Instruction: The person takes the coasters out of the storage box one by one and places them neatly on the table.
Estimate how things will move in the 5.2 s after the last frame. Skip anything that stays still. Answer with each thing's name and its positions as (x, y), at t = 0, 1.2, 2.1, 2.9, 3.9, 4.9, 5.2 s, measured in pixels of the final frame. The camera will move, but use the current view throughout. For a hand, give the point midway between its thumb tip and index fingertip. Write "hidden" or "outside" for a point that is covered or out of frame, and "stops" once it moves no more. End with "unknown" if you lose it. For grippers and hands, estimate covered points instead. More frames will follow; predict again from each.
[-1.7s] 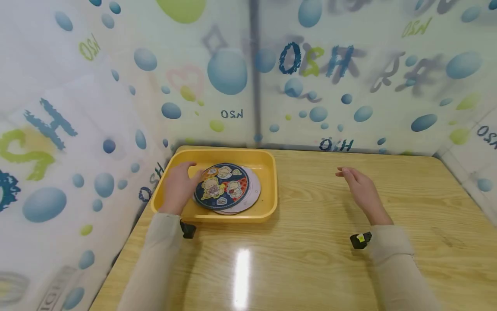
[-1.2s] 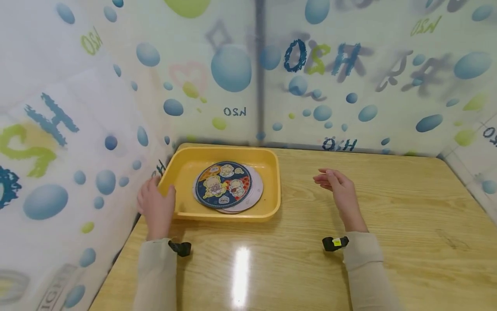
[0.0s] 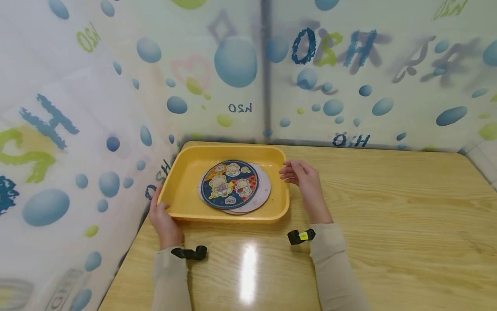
right hand: (286, 163) (249, 185) (247, 193) (242, 185) (241, 185) (242, 186) (245, 182)

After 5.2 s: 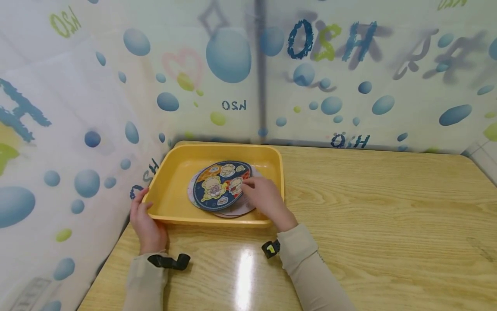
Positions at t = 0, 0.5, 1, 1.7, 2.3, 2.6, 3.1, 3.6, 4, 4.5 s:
dark blue cartoon coaster: (222, 185) (225, 185) (222, 188) (222, 190) (223, 190) (223, 188) (227, 188) (228, 184) (230, 182) (236, 179)
right hand: (237, 183) (242, 174) (240, 175) (237, 188) (238, 195) (237, 192) (239, 186) (247, 184) (247, 184) (251, 181)

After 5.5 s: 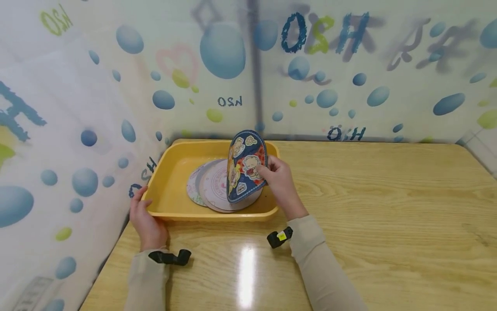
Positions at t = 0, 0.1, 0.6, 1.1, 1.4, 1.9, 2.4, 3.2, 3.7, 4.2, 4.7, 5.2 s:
dark blue cartoon coaster: (247, 166) (249, 165) (256, 160) (269, 154) (275, 152) (287, 149) (290, 150) (283, 159) (280, 160) (279, 160) (281, 161) (289, 161)
right hand: (256, 168) (258, 166) (264, 162) (276, 153) (284, 149) (294, 148) (298, 149) (302, 158) (297, 166) (295, 169) (297, 171) (307, 171)

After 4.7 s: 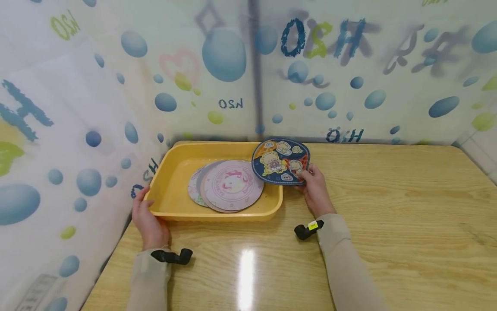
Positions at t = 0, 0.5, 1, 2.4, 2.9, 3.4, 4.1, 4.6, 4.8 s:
dark blue cartoon coaster: (280, 162) (289, 162) (306, 163) hidden (392, 170) (411, 171) (428, 175) (429, 176) (447, 181)
right hand: (297, 172) (307, 171) (324, 174) unknown

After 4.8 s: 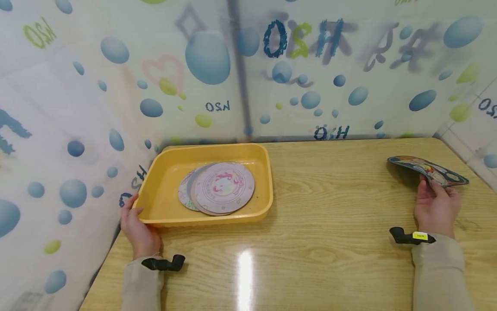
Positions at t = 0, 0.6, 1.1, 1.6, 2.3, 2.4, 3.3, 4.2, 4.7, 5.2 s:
dark blue cartoon coaster: (427, 171) (419, 166) (417, 166) (410, 165) (408, 169) (409, 170) (411, 168) (411, 173) stops
right hand: (434, 182) (429, 180) (426, 178) (421, 173) (409, 178) (405, 180) (418, 181) (401, 175) (374, 169) (354, 166)

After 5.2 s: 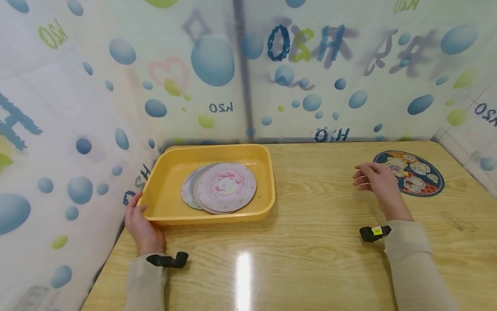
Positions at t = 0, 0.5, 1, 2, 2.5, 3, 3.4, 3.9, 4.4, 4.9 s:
right hand: (354, 167) (333, 166) (316, 171) (271, 184) (247, 183) (236, 184) (236, 189) (240, 196) (236, 193) (239, 178)

